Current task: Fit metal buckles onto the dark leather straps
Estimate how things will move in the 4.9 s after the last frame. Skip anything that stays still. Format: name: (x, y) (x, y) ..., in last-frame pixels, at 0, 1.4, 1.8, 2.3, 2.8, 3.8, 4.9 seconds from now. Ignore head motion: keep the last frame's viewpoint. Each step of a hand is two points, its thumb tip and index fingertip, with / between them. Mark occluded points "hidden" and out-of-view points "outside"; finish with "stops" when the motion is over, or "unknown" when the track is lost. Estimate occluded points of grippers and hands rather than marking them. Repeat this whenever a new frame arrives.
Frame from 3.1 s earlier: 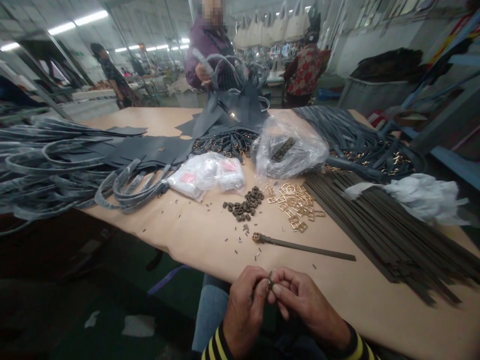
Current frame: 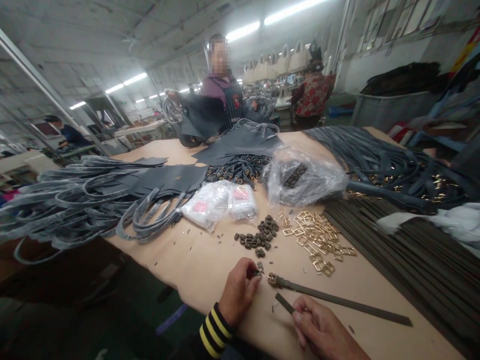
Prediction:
dark leather strap: (289, 308) (308, 331) (366, 293) (373, 298) (357, 321) (347, 335) hidden
gold metal buckle: hidden hidden hidden hidden (337, 334) (321, 341) outside
left hand: (256, 276)/(258, 273) (299, 311)/(294, 328) (318, 253)/(320, 259) (319, 253)/(319, 254) (344, 328)/(332, 333) (323, 341)/(317, 354) outside
right hand: (287, 306)/(296, 323) (310, 332)/outside (359, 282)/(353, 298) (361, 285)/(355, 295) (333, 317)/(338, 331) (322, 333)/(334, 353) unknown

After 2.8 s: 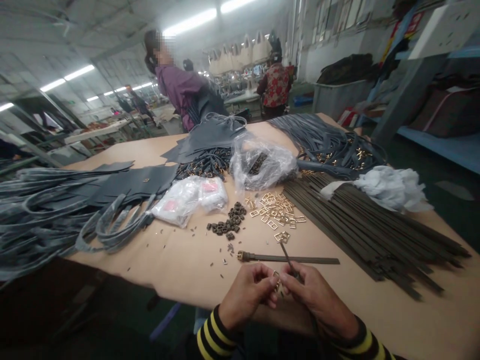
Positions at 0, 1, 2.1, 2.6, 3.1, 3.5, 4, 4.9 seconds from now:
dark leather strap: (294, 270) (289, 282) hidden hidden (281, 306) (280, 322) (281, 339) (263, 331)
gold metal buckle: (278, 283) (270, 293) (269, 314) (266, 319) (263, 325) (263, 320) (275, 340) (269, 337)
left hand: (281, 277)/(277, 284) (267, 290)/(267, 303) (274, 321)/(272, 321) (214, 268)/(233, 269) (259, 319)/(262, 334) (259, 311)/(258, 320) (265, 329)/(269, 333) (273, 331)/(269, 334)
right hand: (277, 272)/(283, 281) (271, 286)/(281, 299) unknown

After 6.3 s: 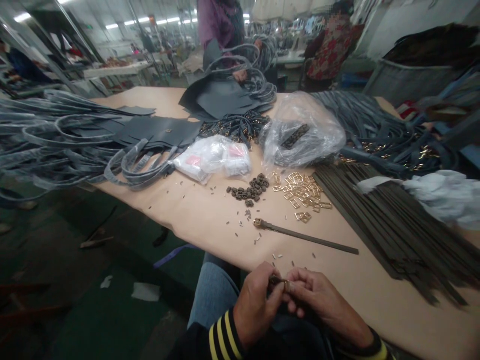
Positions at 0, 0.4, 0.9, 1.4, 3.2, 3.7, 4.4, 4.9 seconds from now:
dark leather strap: (276, 282) (282, 286) (286, 287) (287, 288) hidden hidden (287, 294) (282, 284)
gold metal buckle: (285, 285) (293, 290) (296, 291) (289, 288) hidden hidden (276, 283) (271, 276)
left hand: (281, 285)/(283, 289) (289, 296)/(297, 290) (278, 282)/(288, 289) (291, 285)/(281, 286) unknown
right hand: (282, 282)/(286, 289) (289, 284)/(292, 289) (290, 287)/(288, 292) (285, 285)/(287, 290) unknown

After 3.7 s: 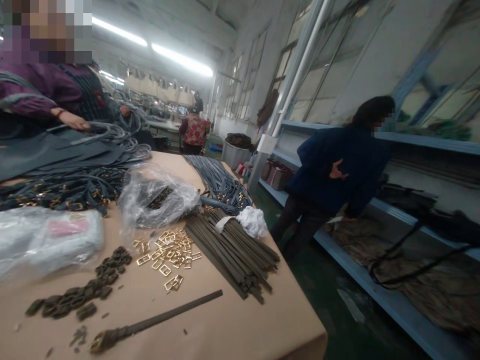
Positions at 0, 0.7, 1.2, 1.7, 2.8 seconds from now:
dark leather strap: hidden outside outside outside (162, 350)

